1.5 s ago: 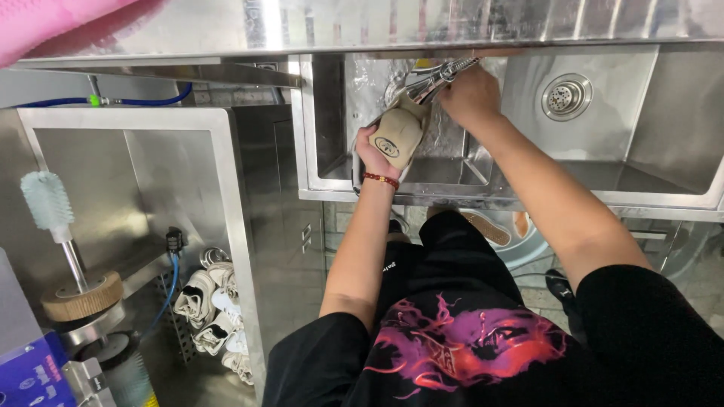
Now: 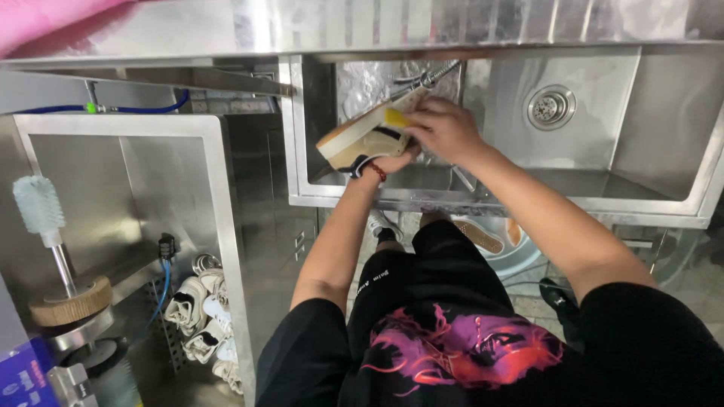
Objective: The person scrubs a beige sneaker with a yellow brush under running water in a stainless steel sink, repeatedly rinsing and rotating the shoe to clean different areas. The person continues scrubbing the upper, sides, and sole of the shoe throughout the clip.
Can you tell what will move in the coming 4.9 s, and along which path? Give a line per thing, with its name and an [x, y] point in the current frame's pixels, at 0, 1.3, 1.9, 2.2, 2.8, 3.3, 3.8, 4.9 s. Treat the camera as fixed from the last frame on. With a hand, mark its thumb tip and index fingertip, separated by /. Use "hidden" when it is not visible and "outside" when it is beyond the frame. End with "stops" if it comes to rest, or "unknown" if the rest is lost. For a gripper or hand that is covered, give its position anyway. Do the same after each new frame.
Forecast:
beige sneaker with black stripes: [368, 138] [370, 112] [397, 115] [417, 119] [420, 125] [412, 107] [391, 104] [397, 107]
yellow scrub brush: [400, 118] hidden [464, 123] [456, 143] [461, 127] [463, 106] [428, 116] [413, 119]
left hand: [418, 152]/[416, 140] [416, 126]/[414, 109] [436, 156]/[437, 131] [423, 128]/[422, 100] [393, 96]/[400, 96] [404, 105]/[406, 111] [377, 108]/[395, 118] [378, 107]/[389, 105]
right hand: [416, 120]/[418, 111] [411, 119]/[415, 108] [456, 91]/[451, 100] [450, 116]/[444, 119] [443, 141]/[446, 126] [451, 118]/[463, 104] [422, 125]/[430, 102] [411, 122]/[414, 109]

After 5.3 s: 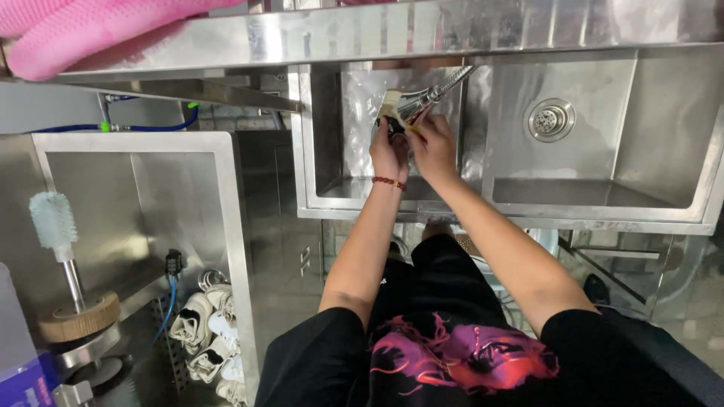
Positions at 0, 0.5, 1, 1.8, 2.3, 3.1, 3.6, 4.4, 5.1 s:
beige sneaker with black stripes: [393, 115] [390, 119] [392, 127] [387, 136] [380, 136] [386, 121] [385, 120] [404, 131] [401, 128]
yellow scrub brush: [413, 131] [413, 130] [405, 133] [408, 144] [423, 144] [431, 129] [446, 136] [426, 134] [416, 135]
left hand: [381, 121]/[391, 119] [384, 121]/[392, 124] [378, 132]/[391, 128] [351, 141]/[362, 141] [340, 138]/[354, 137] [350, 126]/[364, 120] [341, 126]/[355, 125] [394, 126]/[408, 134] [393, 131]/[402, 145]
right hand: [408, 137]/[412, 127] [411, 138]/[416, 121] [407, 141]/[414, 123] [409, 154]/[413, 136] [419, 152]/[427, 140] [428, 139]/[435, 126] [437, 144]/[449, 137] [426, 144]/[420, 127] [425, 135]/[423, 121]

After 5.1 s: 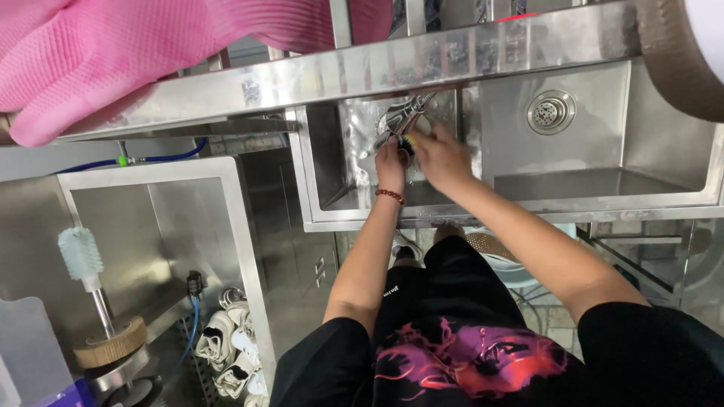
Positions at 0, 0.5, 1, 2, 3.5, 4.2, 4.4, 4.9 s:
beige sneaker with black stripes: [398, 133] [394, 143] [392, 139] [405, 157] [414, 182] [369, 168] [369, 167] [398, 163]
yellow scrub brush: [412, 139] hidden hidden [407, 145] [460, 103] [395, 124] [390, 126] [409, 154]
chrome flexible faucet sprayer: [404, 116] [404, 116] [404, 116] [404, 116] [420, 153] [435, 139] stops
left hand: [390, 138]/[401, 150] [386, 137]/[397, 147] [388, 136]/[398, 150] [387, 132]/[392, 143] [408, 167]/[405, 162] [352, 170]/[358, 170] [352, 170]/[358, 173] [385, 166]/[388, 172]
right hand: [420, 139]/[417, 125] [410, 143]/[407, 129] [411, 129]/[413, 127] [416, 150]/[414, 139] [430, 143]/[441, 104] [408, 131]/[406, 124] [398, 140]/[406, 126] [423, 127]/[428, 126]

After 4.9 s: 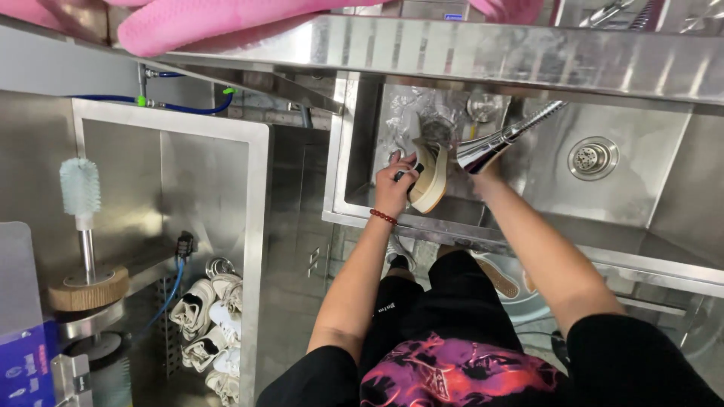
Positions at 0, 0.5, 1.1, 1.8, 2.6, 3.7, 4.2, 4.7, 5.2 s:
beige sneaker with black stripes: [428, 172] [437, 161] [445, 181] [446, 185] [439, 177] [448, 174] [466, 178] [465, 196] [451, 188]
yellow scrub brush: [435, 165] [454, 205] [462, 200] [474, 193] [451, 178] hidden hidden [495, 174] [464, 183]
left hand: [414, 172]/[415, 179] [461, 187]/[416, 158] [457, 207]/[432, 161] [458, 207]/[431, 163] [456, 203]/[428, 162] [465, 198]/[434, 157] [489, 198]/[476, 175] [475, 217]/[449, 173] [471, 200]/[434, 166]
right hand: [455, 141]/[459, 142] [466, 163]/[451, 168] [466, 193]/[469, 186] [467, 196]/[471, 184] [466, 192]/[469, 177] [492, 180]/[496, 168] [483, 200]/[489, 187] [492, 183]/[494, 174] [468, 197]/[474, 193]

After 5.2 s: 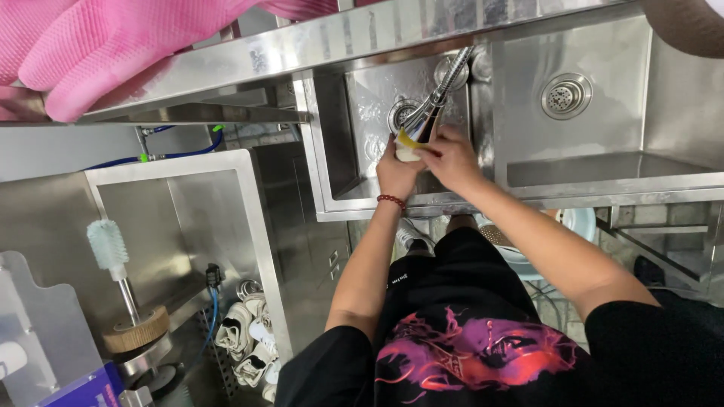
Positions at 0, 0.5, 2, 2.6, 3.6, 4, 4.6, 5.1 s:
beige sneaker with black stripes: [408, 150] [387, 143] [384, 151] [414, 148] [437, 138] [427, 137] [409, 156] [413, 158]
yellow scrub brush: [411, 141] [402, 134] [448, 110] [450, 135] [465, 110] [453, 120] [438, 119] [436, 84]
left hand: [428, 157]/[389, 134] [396, 158]/[368, 136] [367, 178]/[342, 147] [394, 163]/[374, 138] [419, 156]/[415, 158] [404, 139]/[405, 124] [403, 151]/[407, 122] [406, 169]/[414, 141]
right hand: [417, 153]/[422, 148] [415, 144]/[415, 133] [443, 121]/[457, 105] [437, 121]/[445, 111] [459, 98]/[439, 100] [437, 113]/[434, 107] [443, 128]/[443, 109] [438, 101]/[432, 87]

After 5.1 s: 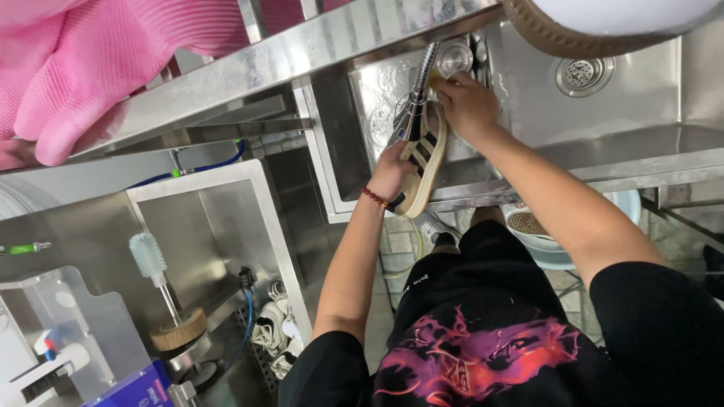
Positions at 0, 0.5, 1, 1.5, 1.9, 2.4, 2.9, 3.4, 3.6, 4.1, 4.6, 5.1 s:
beige sneaker with black stripes: [421, 158] [412, 164] [413, 168] [421, 172] [422, 170] [426, 172] [424, 171] [424, 156] [427, 171] [404, 164] [408, 173] [416, 164]
yellow scrub brush: [437, 83] hidden hidden hidden [406, 154] [408, 153] [410, 152] [411, 151] [422, 139] [444, 113] [450, 132] [451, 134]
left hand: [414, 170]/[420, 141] [408, 159]/[411, 134] [407, 152]/[408, 132] [375, 131]/[413, 126] [361, 135]/[409, 131] [407, 158]/[412, 130] [372, 138]/[408, 126] [365, 129]/[410, 122] [373, 127]/[413, 116] [361, 138]/[395, 137] [417, 139]/[397, 122] [393, 146]/[401, 138]
right hand: [439, 99]/[433, 85] [426, 109]/[425, 108] [425, 114]/[426, 114] [420, 110]/[417, 106] [412, 149]/[413, 148] [421, 102]/[418, 98] [407, 112]/[413, 112] [418, 161]/[414, 151] [415, 126]/[421, 126] [428, 101]/[429, 107] [436, 131]/[446, 115] [444, 127]/[430, 129]

